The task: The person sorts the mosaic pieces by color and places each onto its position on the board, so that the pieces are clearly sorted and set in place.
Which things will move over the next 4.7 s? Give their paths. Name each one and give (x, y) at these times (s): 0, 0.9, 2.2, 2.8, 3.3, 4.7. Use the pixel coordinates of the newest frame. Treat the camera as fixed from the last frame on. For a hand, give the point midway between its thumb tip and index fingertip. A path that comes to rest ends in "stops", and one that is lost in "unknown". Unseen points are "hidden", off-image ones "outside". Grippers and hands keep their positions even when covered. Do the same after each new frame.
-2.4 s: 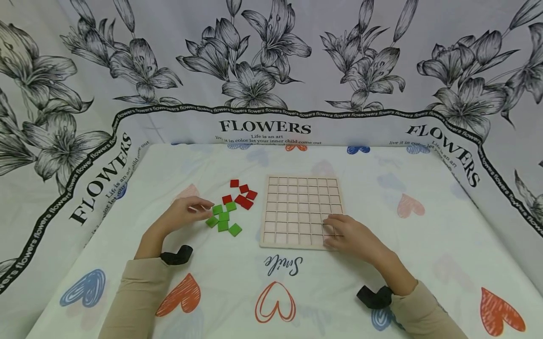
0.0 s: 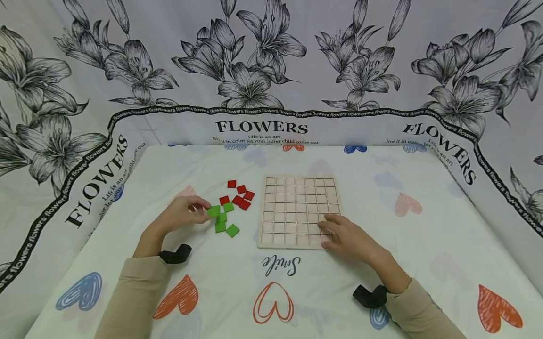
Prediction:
green square mosaic tile: (213, 213) (233, 195) (265, 185) (288, 183) (304, 182) (330, 188)
left hand: (203, 215) (222, 198) (256, 187) (280, 185) (297, 185) (324, 189)

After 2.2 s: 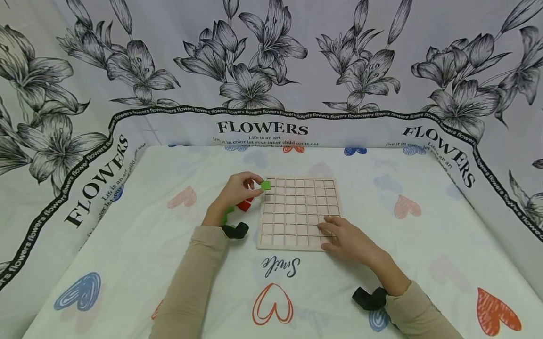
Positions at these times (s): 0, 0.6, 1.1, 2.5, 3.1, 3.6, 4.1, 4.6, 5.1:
green square mosaic tile: (266, 186) (288, 184) (304, 184) (330, 189) stops
left hand: (257, 188) (280, 186) (297, 187) (324, 191) (324, 191) (324, 192) (323, 190) (318, 187) (306, 188)

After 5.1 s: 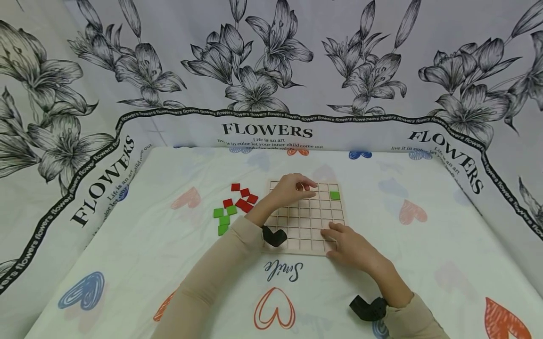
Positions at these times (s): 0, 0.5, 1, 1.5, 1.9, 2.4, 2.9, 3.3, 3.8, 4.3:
left hand: (310, 191) (294, 197) (271, 200) (249, 202) (236, 205) (222, 206) (212, 208) (208, 212) stops

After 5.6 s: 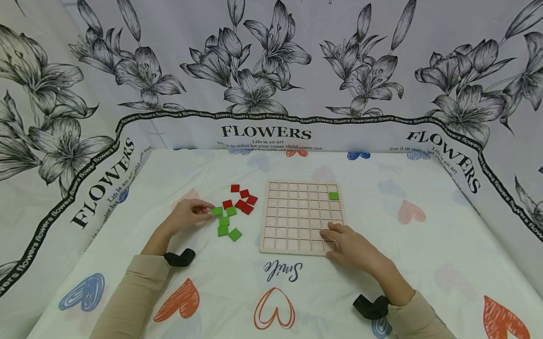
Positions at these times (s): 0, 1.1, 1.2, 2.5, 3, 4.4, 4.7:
green square mosaic tile: (216, 211) (227, 203) (229, 203) (251, 199) (259, 199) (281, 195) (287, 193)
left hand: (206, 214) (217, 207) (218, 206) (242, 202) (249, 201) (272, 198) (278, 196)

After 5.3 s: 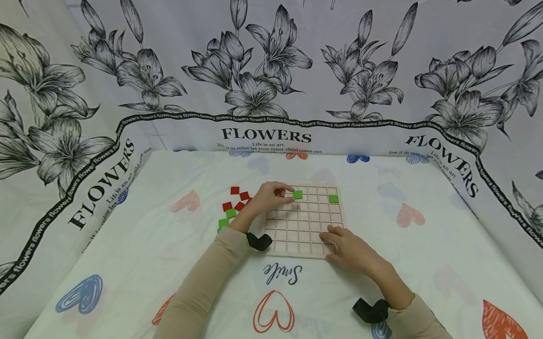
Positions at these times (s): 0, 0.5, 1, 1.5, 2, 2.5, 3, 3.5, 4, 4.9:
green square mosaic tile: (297, 195) (304, 194) (312, 194) (316, 195) (320, 196) (324, 196) stops
left hand: (288, 197) (296, 197) (304, 196) (308, 197) (313, 197) stops

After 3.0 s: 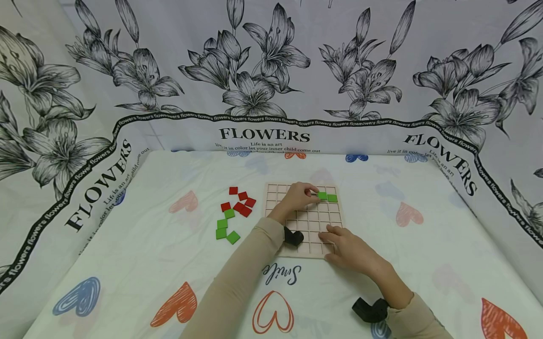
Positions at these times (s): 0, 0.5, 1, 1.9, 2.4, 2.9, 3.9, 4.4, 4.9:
left hand: (315, 197) (315, 197) (315, 197) (315, 197) (315, 197) (312, 193) (298, 198) (288, 203) (273, 205)

